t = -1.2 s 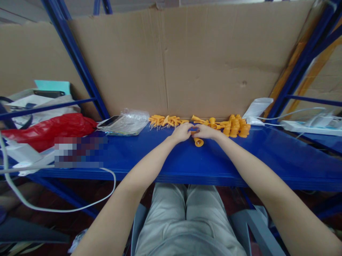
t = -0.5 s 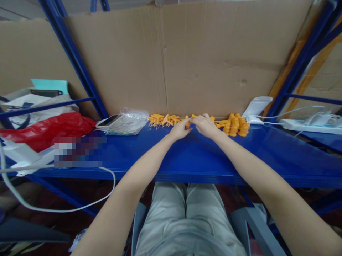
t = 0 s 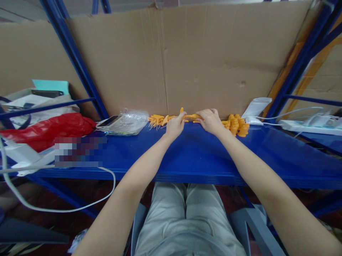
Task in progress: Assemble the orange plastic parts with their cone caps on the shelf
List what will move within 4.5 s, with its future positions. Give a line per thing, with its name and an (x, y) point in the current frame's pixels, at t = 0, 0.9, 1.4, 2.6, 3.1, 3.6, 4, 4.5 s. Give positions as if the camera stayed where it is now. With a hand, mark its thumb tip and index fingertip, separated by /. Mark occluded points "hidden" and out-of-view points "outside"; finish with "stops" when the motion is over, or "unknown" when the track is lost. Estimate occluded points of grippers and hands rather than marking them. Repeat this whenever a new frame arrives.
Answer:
orange T-handle corkscrew: (184, 116) (185, 117) (185, 119) (190, 123) (189, 121) (187, 123) (186, 124) (182, 123)
orange cone cap: (195, 117) (197, 118) (196, 120) (197, 126) (197, 123) (196, 123) (201, 121) (214, 127)
left hand: (183, 120)/(185, 114) (185, 122)/(187, 116) (186, 124)/(188, 118) (186, 126)/(191, 121) (187, 125)/(191, 119) (188, 126)/(190, 120) (187, 123)/(187, 122) (181, 123)/(182, 120)
right hand: (198, 118)/(194, 114) (197, 120)/(195, 116) (198, 121)/(196, 119) (197, 127)/(196, 125) (198, 125)/(197, 122) (198, 123)/(196, 120) (203, 118)/(200, 118) (210, 122)/(213, 121)

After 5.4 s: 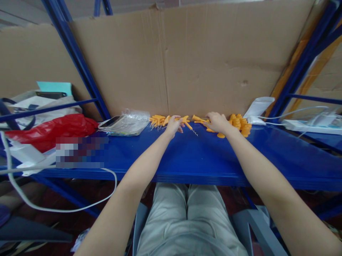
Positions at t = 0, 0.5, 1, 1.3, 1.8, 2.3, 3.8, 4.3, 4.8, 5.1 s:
orange T-handle corkscrew: (186, 122) (189, 120) (196, 119) (186, 113) (175, 117) (176, 117) hidden hidden hidden hidden
orange T-handle corkscrew: hidden hidden hidden hidden hidden (209, 129) (188, 123) stops
left hand: (181, 119)/(181, 116) (183, 114)/(185, 116) (197, 128)/(197, 131) (188, 123)/(189, 124) (178, 122)/(180, 126) (178, 121)/(180, 123) (188, 125)/(188, 123) (188, 127)/(189, 117) stops
right hand: (204, 122)/(204, 118) (193, 127)/(183, 122) (198, 124)/(190, 118) (207, 122)/(202, 117) (208, 128)/(211, 127) (209, 128)/(207, 129) (199, 127)/(195, 122) (199, 125)/(196, 122) (196, 126)/(194, 123) (198, 125)/(196, 121)

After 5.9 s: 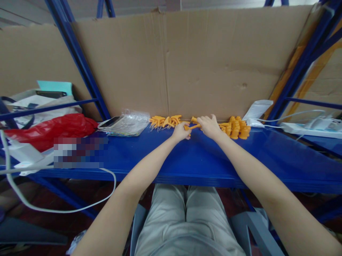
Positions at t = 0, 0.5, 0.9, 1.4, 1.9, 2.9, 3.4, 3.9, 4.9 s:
orange cone cap: (198, 126) (198, 125) (199, 127) (199, 128) (213, 120) (215, 124) stops
left hand: (190, 131)/(190, 126) (189, 129)/(192, 132) (187, 130)/(188, 133) (189, 130)/(190, 133) (186, 129)/(186, 131) (185, 131)/(183, 127) (183, 129)/(187, 125) (183, 126)/(189, 122) (195, 131)/(194, 135)
right hand: (201, 124)/(197, 122) (200, 121)/(196, 121) (199, 127)/(195, 122) (198, 128)/(195, 126) (208, 120)/(209, 119) (214, 131)/(212, 133) (201, 128)/(198, 128) (192, 133)/(190, 132) (188, 126)/(194, 130)

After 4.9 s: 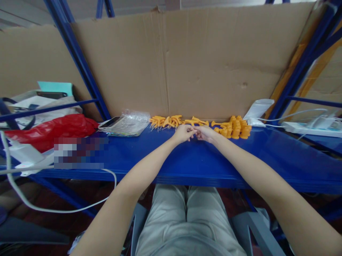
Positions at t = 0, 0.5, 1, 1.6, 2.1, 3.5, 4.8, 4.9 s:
orange T-handle corkscrew: (190, 124) (183, 122) (179, 120) hidden hidden hidden hidden hidden
orange T-handle corkscrew: (207, 123) (207, 123) (207, 123) (207, 129) (206, 130) (187, 129) (185, 124) (184, 125)
orange cone cap: (203, 126) (203, 126) (203, 126) (203, 126) (203, 127) (194, 128) (198, 124) (197, 125)
left hand: (196, 131)/(195, 135) (186, 126)/(185, 129) (181, 126)/(181, 128) (206, 133)/(210, 132) (208, 140)/(212, 139) (185, 131)/(190, 127) (181, 125)/(184, 120) (182, 127)/(184, 122)
right hand: (188, 125)/(194, 130) (211, 118)/(208, 119) (216, 119)/(213, 121) (213, 122)/(213, 128) (208, 123)/(209, 126) (193, 124)/(190, 127) (196, 118)/(198, 125) (195, 122)/(197, 126)

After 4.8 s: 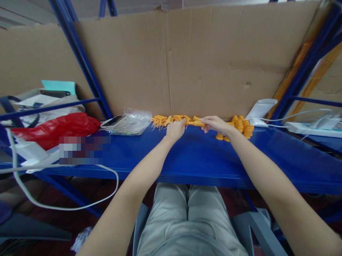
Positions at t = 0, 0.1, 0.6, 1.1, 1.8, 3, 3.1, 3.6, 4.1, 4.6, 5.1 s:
orange cone cap: (200, 124) (199, 125) (202, 126) (201, 125) (200, 124) (214, 121) (215, 121) (217, 124) stops
left hand: (183, 125)/(186, 120) (184, 127)/(186, 121) (187, 128)/(189, 123) (187, 127)/(190, 123) (191, 131)/(190, 128) (188, 131)/(188, 130) (186, 132)/(186, 129) (186, 132)/(187, 128) (186, 132)/(187, 128) (187, 132)/(189, 128) (187, 128)/(192, 121)
right hand: (198, 117)/(200, 125) (197, 122)/(199, 126) (202, 129)/(198, 126) (200, 129)/(197, 126) (203, 123)/(198, 123) (211, 123)/(211, 119) (212, 122)/(213, 120) (220, 128)/(217, 127) (222, 131)/(215, 129) (216, 130)/(216, 128) (196, 130)/(196, 133)

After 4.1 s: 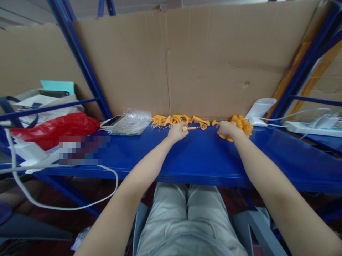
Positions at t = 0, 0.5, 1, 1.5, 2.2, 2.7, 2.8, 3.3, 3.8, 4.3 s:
orange T-handle corkscrew: (186, 129) (187, 129) (187, 126) (195, 120) (194, 120) (188, 122) (188, 122) (185, 122) (184, 124) (181, 118)
orange corkscrew with cone cap: (199, 119) (199, 119) (199, 119) (199, 119) (199, 119) (199, 119) (199, 119) (199, 119) (197, 124) (199, 126)
left hand: (185, 132)/(187, 127) (186, 131)/(188, 127) (186, 127)/(191, 121) (189, 126)/(191, 122) (198, 133)/(198, 135) (194, 125)/(191, 127) (193, 124)/(190, 126) (187, 125)/(185, 126) (187, 128)/(186, 128) (183, 122)/(181, 123)
right hand: (221, 131)/(215, 129) (216, 130)/(215, 127) (195, 129)/(195, 133) (194, 129)/(197, 132) (189, 124)/(198, 130) (201, 128)/(198, 131) (203, 128)/(201, 128) (198, 131)/(196, 124) (199, 131)/(198, 130) (203, 132)/(202, 129)

